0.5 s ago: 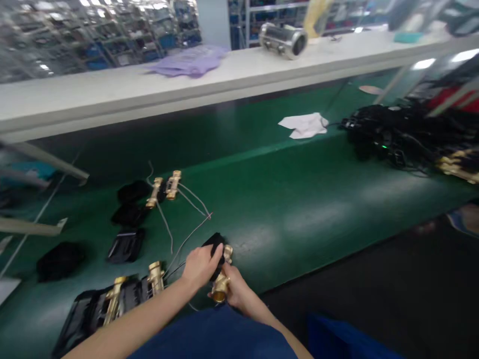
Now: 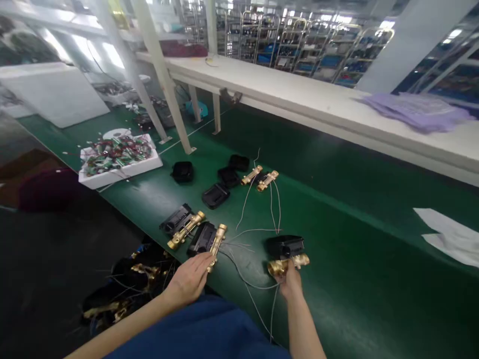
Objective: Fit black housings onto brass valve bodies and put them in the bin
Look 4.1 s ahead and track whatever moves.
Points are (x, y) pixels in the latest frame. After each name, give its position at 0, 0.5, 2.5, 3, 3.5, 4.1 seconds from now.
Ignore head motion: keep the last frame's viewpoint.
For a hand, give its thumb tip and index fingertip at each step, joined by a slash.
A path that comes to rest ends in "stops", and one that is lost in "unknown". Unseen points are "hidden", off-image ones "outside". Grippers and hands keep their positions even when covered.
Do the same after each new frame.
brass valve with black housing: (287, 256) (286, 253) hidden hidden hidden (114, 294)
brass valve with black housing: (209, 242) (199, 239) (96, 269) outside outside outside
left hand: (206, 268)/(217, 256) (230, 253)/(233, 253) (69, 222)/(76, 247) unknown
right hand: (285, 255)/(281, 260) (275, 263)/(280, 264) unknown

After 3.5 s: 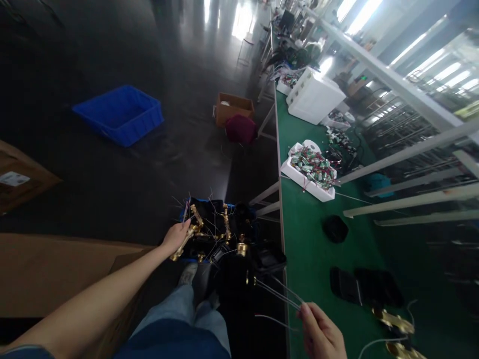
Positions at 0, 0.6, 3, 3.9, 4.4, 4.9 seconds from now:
brass valve with black housing: (186, 242) (201, 238) hidden hidden hidden hidden
brass valve body with wires: (405, 351) hidden outside outside outside outside
black plastic housing: (347, 285) (347, 285) (347, 285) (333, 290) (338, 307) outside
left hand: (190, 219)/(187, 233) (204, 225)/(202, 236) unknown

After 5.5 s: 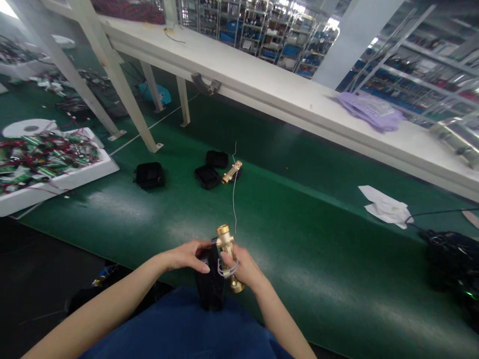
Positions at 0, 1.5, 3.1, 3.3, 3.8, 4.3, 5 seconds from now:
brass valve body with wires: (229, 259) (191, 262) (148, 230) stops
brass valve body with wires: (232, 172) (232, 172) (239, 230) (238, 259) (239, 261) (249, 261) (244, 263)
black plastic housing: (210, 276) (192, 239) (132, 223) (124, 228) stops
black plastic housing: (207, 177) (207, 177) (207, 177) (207, 177) (204, 182) (205, 227) (230, 253)
left hand: (209, 268)/(223, 249) (194, 227)/(190, 236) (145, 225)/(134, 205) (197, 211)/(199, 197) (204, 200)/(208, 192) (196, 212)/(196, 215) (219, 259)/(218, 263)
right hand: (223, 253)/(224, 255) (192, 242)/(187, 252) (242, 247)/(238, 255) (250, 237)/(248, 237) (236, 261)/(237, 260) (248, 243)/(244, 251) (248, 244)/(243, 251)

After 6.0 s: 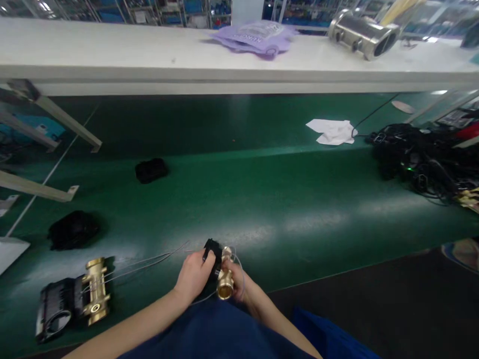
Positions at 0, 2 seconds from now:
brass valve body with wires: (96, 290) outside

